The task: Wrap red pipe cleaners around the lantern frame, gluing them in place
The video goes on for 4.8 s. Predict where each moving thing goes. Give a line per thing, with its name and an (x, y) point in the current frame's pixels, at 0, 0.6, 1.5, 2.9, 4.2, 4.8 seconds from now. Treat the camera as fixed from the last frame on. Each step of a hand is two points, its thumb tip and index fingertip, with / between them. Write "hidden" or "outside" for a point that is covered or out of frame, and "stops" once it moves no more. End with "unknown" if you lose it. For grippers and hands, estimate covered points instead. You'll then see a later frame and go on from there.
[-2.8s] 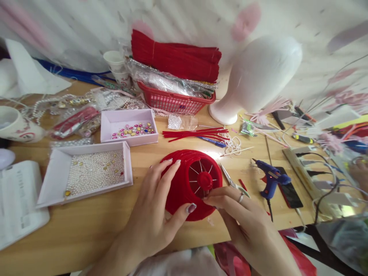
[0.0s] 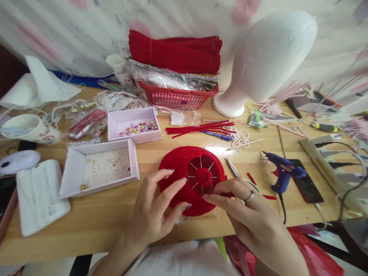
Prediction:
left hand: (179, 196)/(183, 180) (179, 191)/(183, 173) (179, 179)/(185, 176) (179, 171)/(189, 153) unknown
right hand: (231, 202)/(205, 199) (226, 199)/(205, 199) (228, 195)/(205, 197) (228, 195)/(205, 196) (225, 198)/(203, 197) (226, 202)/(207, 200)

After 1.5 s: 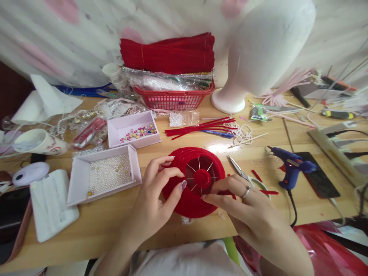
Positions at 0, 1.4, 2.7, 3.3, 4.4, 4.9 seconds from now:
red round lantern frame: (194, 181) (195, 182) (192, 183) (193, 182) (200, 182) (201, 183)
long red pipe cleaner: (241, 193) (243, 193) (246, 196) (247, 199) (255, 222) (262, 230)
left hand: (177, 183)/(184, 179) (177, 174)/(186, 155) unknown
right hand: (228, 196)/(204, 199) (228, 196)/(204, 198) (225, 199)/(202, 199) (226, 204)/(206, 202) (297, 176)/(314, 179) (282, 161)/(282, 166)

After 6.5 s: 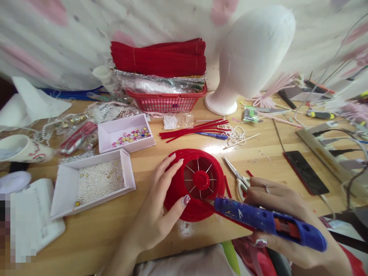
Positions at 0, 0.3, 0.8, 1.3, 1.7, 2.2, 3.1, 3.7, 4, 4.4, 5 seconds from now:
red round lantern frame: (194, 184) (194, 184) (194, 184) (194, 184) (195, 184) (196, 185) (195, 187) (197, 187) (197, 186) (192, 183) (185, 183)
blue hot glue gun: (268, 221) (265, 220) (263, 218) (264, 218) (293, 225) (278, 164) (275, 169) stops
long red pipe cleaner: (233, 219) (233, 219) (234, 219) (235, 218) (242, 222) (255, 228) (237, 195) (227, 185) (217, 184) (213, 182) (204, 187)
left hand: (185, 194)/(183, 162) (184, 194)/(183, 162) (185, 194)/(183, 162) (183, 194)/(183, 162) (184, 194)/(183, 163) (183, 193)/(183, 163) (185, 194)/(184, 163) (184, 194)/(184, 164) (188, 194)/(183, 162) (181, 191)/(169, 163) (169, 196)/(174, 187)
right hand: (256, 237)/(258, 222) (252, 236)/(257, 220) (254, 237)/(256, 217) (252, 232)/(250, 214) (281, 242)/(260, 216) (266, 160)/(261, 164) (254, 203)/(221, 200) (241, 188)/(216, 194) (239, 188)/(217, 194) (232, 189)/(209, 192) (218, 200)/(198, 194)

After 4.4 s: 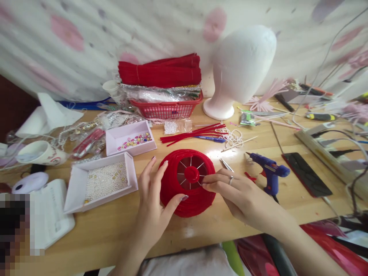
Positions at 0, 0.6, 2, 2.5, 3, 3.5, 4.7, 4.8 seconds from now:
red round lantern frame: (187, 182) (180, 180) (183, 176) (179, 176) (182, 176) (183, 177) (179, 184) (177, 184)
blue hot glue gun: (270, 169) (270, 169) (270, 169) (270, 169) (270, 169) (270, 169) (239, 221) (234, 213)
long red pipe cleaner: (208, 182) (198, 187) (200, 182) (186, 192) (181, 203) (189, 221) (202, 231) (201, 231)
left hand: (178, 189)/(167, 164) (167, 193)/(170, 184) (169, 197)/(174, 184) (155, 191)/(170, 176) (164, 194)/(175, 179) (165, 193)/(176, 181) (159, 191)/(173, 187) (160, 190)/(172, 188)
right hand: (223, 186)/(203, 189) (210, 196)/(192, 191) (215, 186)/(194, 187) (197, 199)/(180, 190) (191, 208)/(179, 202) (278, 188)/(305, 182) (214, 220)/(226, 219) (215, 212)/(227, 214)

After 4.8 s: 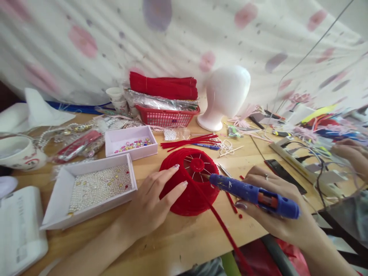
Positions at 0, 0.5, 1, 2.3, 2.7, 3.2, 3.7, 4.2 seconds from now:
blue hot glue gun: (253, 195) (247, 194) (244, 195) (242, 192) (242, 191) (300, 173) (286, 170) (276, 168)
long red pipe cleaner: (221, 224) (207, 223) (207, 225) (209, 225) (206, 221) (208, 222) (209, 222) (228, 200)
left hand: (169, 190)/(186, 182) (177, 196)/(194, 186) (176, 196)/(192, 187) (177, 196)/(193, 186) (176, 195)/(193, 185) (175, 195)/(193, 186) (176, 196)/(193, 186) (175, 196)/(197, 183)
right hand: (234, 199)/(245, 200) (229, 200)/(236, 199) (228, 200)/(236, 200) (225, 196)/(233, 196) (229, 195)/(239, 198) (273, 168)/(267, 170) unknown

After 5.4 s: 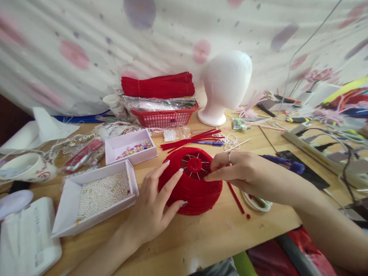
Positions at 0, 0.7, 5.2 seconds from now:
red round lantern frame: (191, 179) (189, 176) (187, 190)
long red pipe cleaner: (209, 172) (204, 168) (213, 239)
left hand: (176, 194)/(181, 170) (175, 188)/(182, 168) (176, 211)/(188, 203)

